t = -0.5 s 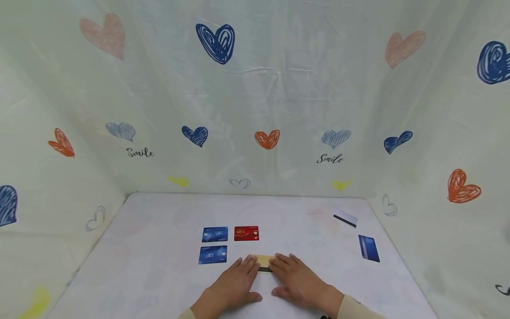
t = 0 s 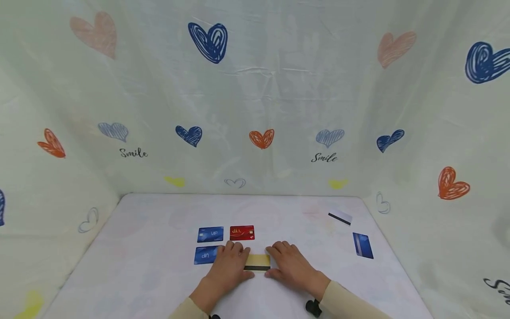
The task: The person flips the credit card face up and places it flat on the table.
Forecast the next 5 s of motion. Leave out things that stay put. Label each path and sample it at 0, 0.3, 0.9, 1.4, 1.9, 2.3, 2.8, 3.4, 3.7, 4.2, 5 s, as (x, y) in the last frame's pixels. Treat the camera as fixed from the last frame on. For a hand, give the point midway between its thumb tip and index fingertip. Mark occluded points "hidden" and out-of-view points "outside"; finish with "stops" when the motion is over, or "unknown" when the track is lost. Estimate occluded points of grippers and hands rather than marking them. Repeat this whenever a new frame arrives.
gold credit card: (257, 262) (256, 262) (256, 262) (256, 262) (255, 260) (253, 255) (251, 254) (247, 247) (248, 250) (248, 255) (245, 251)
left hand: (249, 267) (248, 268) (248, 269) (247, 269) (245, 265) (249, 257) (250, 257) (240, 251) (241, 255) (239, 259) (246, 276)
right hand: (263, 265) (261, 266) (261, 267) (262, 267) (261, 266) (254, 259) (249, 257) (256, 247) (255, 252) (255, 258) (258, 263)

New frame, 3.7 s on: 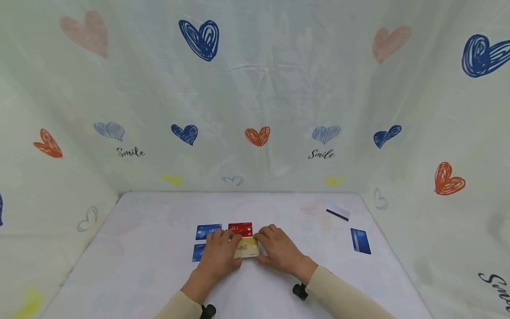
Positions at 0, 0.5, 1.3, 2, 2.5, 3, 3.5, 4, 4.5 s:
silver credit card: (338, 213) (338, 213) (338, 213) (338, 213) (338, 213) (338, 213) (338, 213) (329, 216) (290, 237)
left hand: (238, 252) (236, 256) (244, 272) stops
right hand: (252, 249) (252, 254) (255, 260) (250, 261) (250, 263) (297, 236) (331, 228) (324, 230) (291, 256)

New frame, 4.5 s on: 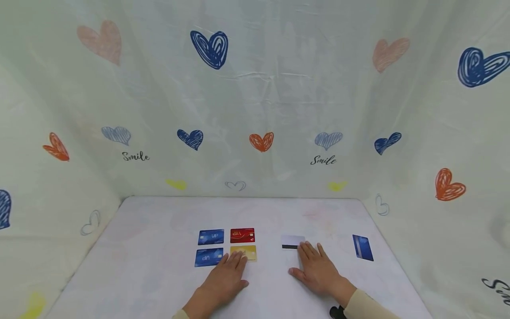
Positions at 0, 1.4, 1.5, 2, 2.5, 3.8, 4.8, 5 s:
silver credit card: (293, 242) (280, 259) (280, 259) (279, 259) (279, 260) (277, 254) (278, 248) (281, 250)
left hand: (245, 276) (271, 268) (270, 268) (270, 269) (270, 265) (275, 251) (267, 252) (269, 253)
right hand: (294, 261) (285, 265) (285, 265) (285, 264) (285, 263) (274, 257) (278, 253) (280, 254)

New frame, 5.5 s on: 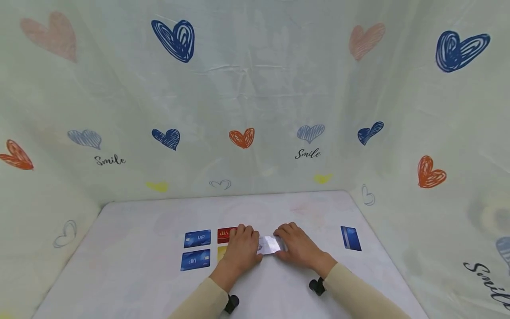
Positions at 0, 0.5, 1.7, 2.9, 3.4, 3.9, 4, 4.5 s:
silver credit card: (269, 245) (269, 245) (266, 241) (260, 231) stops
blue credit card: (351, 238) (351, 238) (351, 238) (351, 238) (351, 238) (350, 238) (349, 238) (338, 238)
left hand: (256, 249) (257, 250) (265, 266) (261, 254) stops
right hand: (273, 247) (273, 248) (272, 258) (267, 247) (272, 246) (329, 245) (339, 247) (335, 250)

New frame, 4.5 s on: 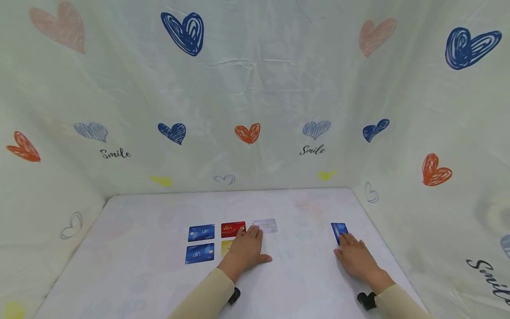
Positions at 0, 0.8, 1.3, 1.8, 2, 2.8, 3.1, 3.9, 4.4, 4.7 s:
blue credit card: (341, 235) (291, 248) (271, 267) (266, 265) (268, 266) (266, 265) (267, 265) (265, 259) (262, 248) (262, 248)
left hand: (264, 248) (267, 252) (266, 274) (262, 287) (261, 285) (255, 274) (256, 274) (254, 262) (259, 247) (257, 246)
right hand: (338, 247) (294, 264) (271, 279) (269, 277) (271, 274) (272, 267) (272, 267) (271, 262) (262, 254) (260, 252)

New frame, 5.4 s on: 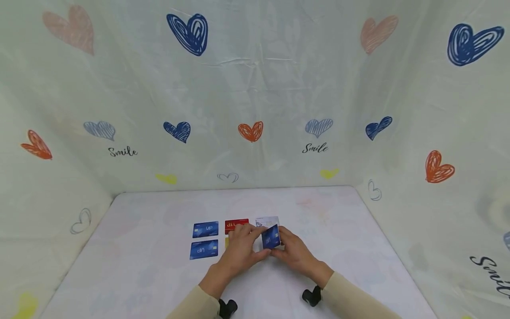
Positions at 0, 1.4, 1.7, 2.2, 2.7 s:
blue credit card: (271, 237) (275, 247) (275, 244) stops
left hand: (266, 243) (265, 251) (265, 248) (265, 257) (267, 262)
right hand: (265, 246) (281, 249) (280, 247) (281, 249) (280, 255)

